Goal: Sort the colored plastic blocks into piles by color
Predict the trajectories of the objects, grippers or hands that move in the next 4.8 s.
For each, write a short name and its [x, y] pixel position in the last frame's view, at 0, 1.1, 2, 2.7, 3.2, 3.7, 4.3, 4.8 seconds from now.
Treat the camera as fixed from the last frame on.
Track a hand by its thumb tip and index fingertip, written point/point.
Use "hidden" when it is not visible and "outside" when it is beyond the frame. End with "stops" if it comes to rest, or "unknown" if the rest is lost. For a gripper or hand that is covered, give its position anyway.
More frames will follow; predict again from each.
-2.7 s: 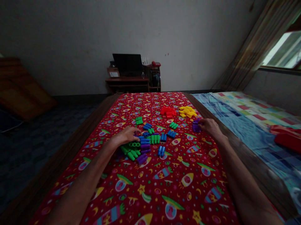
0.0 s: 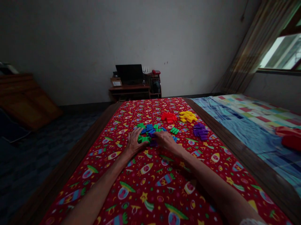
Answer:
purple plastic block: hidden hidden hidden [163, 129] [203, 123] hidden hidden hidden
purple plastic block: hidden hidden hidden hidden [136, 143] [136, 143] [133, 143] [146, 130]
left hand: [148, 140]/[144, 129] [157, 137]/[157, 140] [156, 130]/[154, 129] [161, 131]/[160, 130] [180, 145]/[182, 138] [171, 142]/[173, 142] [137, 144]/[135, 144] [149, 133]/[150, 130]
right hand: [157, 138]/[154, 137] [163, 136]/[160, 137] [186, 120]/[186, 126] [169, 132]/[163, 127] [204, 122]/[204, 123] [208, 128]/[212, 133] [202, 120]/[205, 125] [163, 133]/[162, 135]

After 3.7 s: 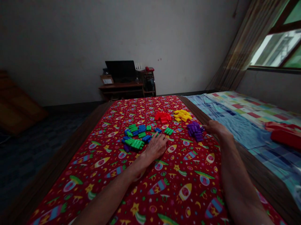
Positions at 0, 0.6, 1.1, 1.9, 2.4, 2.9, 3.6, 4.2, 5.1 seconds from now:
purple plastic block: [127, 148] [123, 148] [137, 133] [201, 130] hidden hidden hidden hidden hidden
green plastic block: hidden hidden hidden hidden hidden hidden hidden [130, 135] [162, 130]
left hand: [165, 144]/[168, 144] [129, 148]/[126, 148] [141, 136]/[142, 132] [133, 133]/[137, 128] [150, 145]/[154, 140] [133, 135]/[135, 128] [129, 133]/[130, 133] [133, 136]/[131, 133] [137, 143]/[137, 140]
right hand: [202, 127]/[206, 132] [197, 120]/[200, 124] [155, 136]/[154, 138] [202, 128]/[205, 130] [183, 122]/[183, 126] unknown

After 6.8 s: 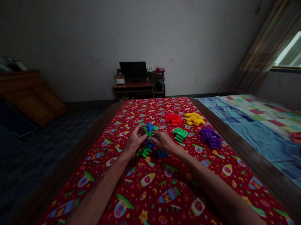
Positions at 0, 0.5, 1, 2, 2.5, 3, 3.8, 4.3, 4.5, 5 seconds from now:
green plastic block: [148, 133] [161, 138] [186, 133] [187, 134] hidden hidden hidden hidden hidden hidden
green plastic block: [145, 151] [145, 151] [146, 151] [174, 133] hidden hidden hidden hidden hidden hidden
green plastic block: hidden [142, 126] [142, 126] [142, 126] [142, 126] [153, 127] [173, 129] [175, 130] hidden hidden
green plastic block: hidden hidden hidden hidden hidden hidden [141, 128] [141, 128] [143, 129] [165, 124]
left hand: [147, 135]/[146, 127] [140, 130]/[142, 133] [146, 148]/[145, 146] [169, 132]/[172, 131] [145, 128]/[146, 125] unknown
right hand: [149, 138]/[151, 139] [166, 140]/[168, 142] [194, 135]/[190, 137] [185, 127]/[186, 128] [164, 130]/[160, 127] [161, 129]/[158, 125] [184, 121]/[184, 125] [181, 121]/[181, 125] [169, 129]/[167, 132] [167, 124]/[167, 127]

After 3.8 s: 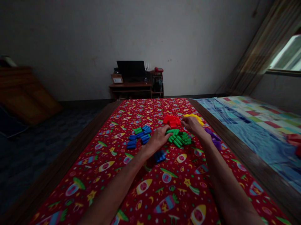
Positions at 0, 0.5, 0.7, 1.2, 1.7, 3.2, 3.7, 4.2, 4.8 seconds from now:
green plastic block: [138, 131] [138, 131] [140, 131] [163, 127] [175, 131] hidden hidden hidden hidden
blue plastic block: [159, 157] [159, 157] [159, 157] [159, 157] [159, 157] [152, 150] [147, 149] stops
left hand: [170, 132]/[170, 129] [160, 127]/[163, 124] [141, 130]/[143, 127] [161, 129]/[163, 121] [150, 137]/[152, 136] [157, 150]/[157, 144] [147, 129]/[147, 125] [148, 129]/[149, 128] [150, 141]/[152, 138]
right hand: [183, 123]/[182, 127] [180, 123]/[179, 127] [167, 131]/[165, 135] [165, 126]/[166, 129] [181, 125]/[182, 129] [168, 136]/[164, 136] [163, 143]/[162, 144] [171, 131]/[174, 137] [150, 144]/[148, 143]

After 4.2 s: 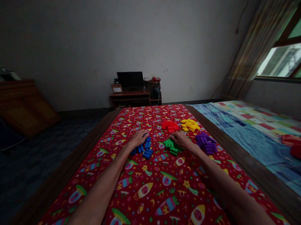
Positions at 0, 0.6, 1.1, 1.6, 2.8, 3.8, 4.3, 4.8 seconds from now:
blue plastic block: [147, 154] [147, 154] [150, 170] [179, 163] hidden hidden hidden hidden
blue plastic block: hidden hidden hidden [150, 161] [198, 162] hidden hidden hidden
blue plastic block: hidden hidden hidden [154, 153] [154, 153] [195, 165] [198, 163] hidden
blue plastic block: hidden hidden [151, 147] [151, 147] [151, 147] [151, 147] [148, 150] [179, 150]
left hand: [148, 134]/[149, 134] [149, 146]/[152, 143] [142, 154]/[146, 149] [141, 156]/[145, 151] stops
right hand: [170, 136]/[173, 141] [150, 148]/[148, 147] [148, 180]/[147, 160] [182, 172]/[178, 166] [197, 166]/[193, 162] [193, 165]/[192, 169] [156, 154]/[148, 149] [179, 158]/[177, 150]

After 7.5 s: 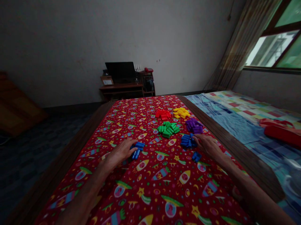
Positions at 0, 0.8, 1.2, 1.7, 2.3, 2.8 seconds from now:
blue plastic block: [134, 146] [140, 141] [160, 152] [182, 148] hidden hidden
blue plastic block: [140, 146] [140, 146] [140, 146] [141, 146] [144, 144] [159, 152]
left hand: [135, 148]/[137, 143] [145, 142]/[145, 134] [163, 156]/[159, 136] [145, 146]/[147, 140] [145, 148]/[146, 140] [160, 159]/[162, 143]
right hand: [194, 138]/[193, 141] [194, 149]/[190, 145] [172, 160]/[164, 152] [183, 145]/[178, 146] [177, 150]/[174, 149] [161, 160]/[155, 154]

